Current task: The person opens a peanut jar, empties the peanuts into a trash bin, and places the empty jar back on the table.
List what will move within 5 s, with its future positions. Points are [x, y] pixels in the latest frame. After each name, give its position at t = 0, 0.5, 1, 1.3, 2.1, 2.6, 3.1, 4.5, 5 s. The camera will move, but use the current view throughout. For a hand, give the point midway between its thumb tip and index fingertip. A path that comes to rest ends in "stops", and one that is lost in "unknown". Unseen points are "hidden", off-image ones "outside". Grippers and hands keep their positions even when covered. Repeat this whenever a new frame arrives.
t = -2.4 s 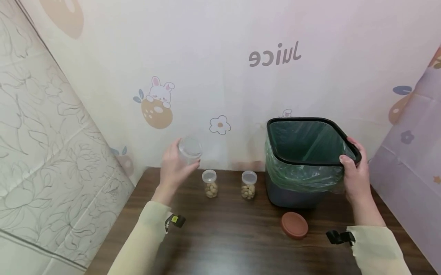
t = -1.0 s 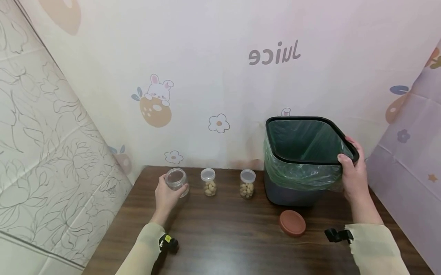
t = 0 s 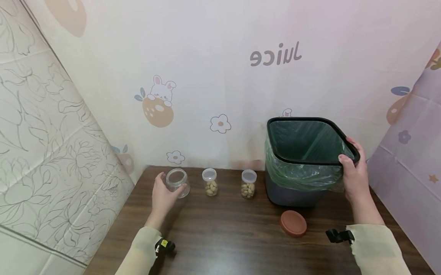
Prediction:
small lidded peanut jar: [210, 183] [210, 183] [210, 183] [210, 183] [210, 181] [208, 181] [205, 180] [231, 209] [233, 210]
left hand: [180, 180] [191, 172] [211, 178] [215, 179] [217, 181] [217, 180] [216, 179] [240, 211] [240, 213]
right hand: [353, 146] [353, 146] [353, 146] [353, 146] [354, 146] [357, 146] [374, 152] [254, 204] [252, 207]

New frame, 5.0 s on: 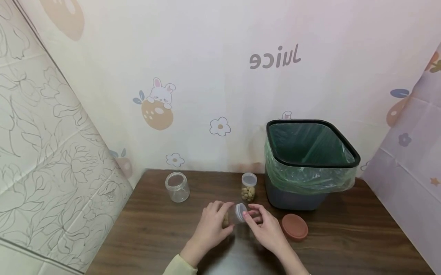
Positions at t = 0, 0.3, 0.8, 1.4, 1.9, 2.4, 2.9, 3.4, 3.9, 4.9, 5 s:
left hand: [240, 217] [242, 218] [244, 220] [243, 221] [244, 221] [245, 222] [246, 224] [245, 225] [244, 222] [244, 218] [244, 218]
right hand: [252, 211] [253, 211] [251, 211] [250, 214] [251, 214] [251, 215] [252, 218] [250, 221] [250, 216] stops

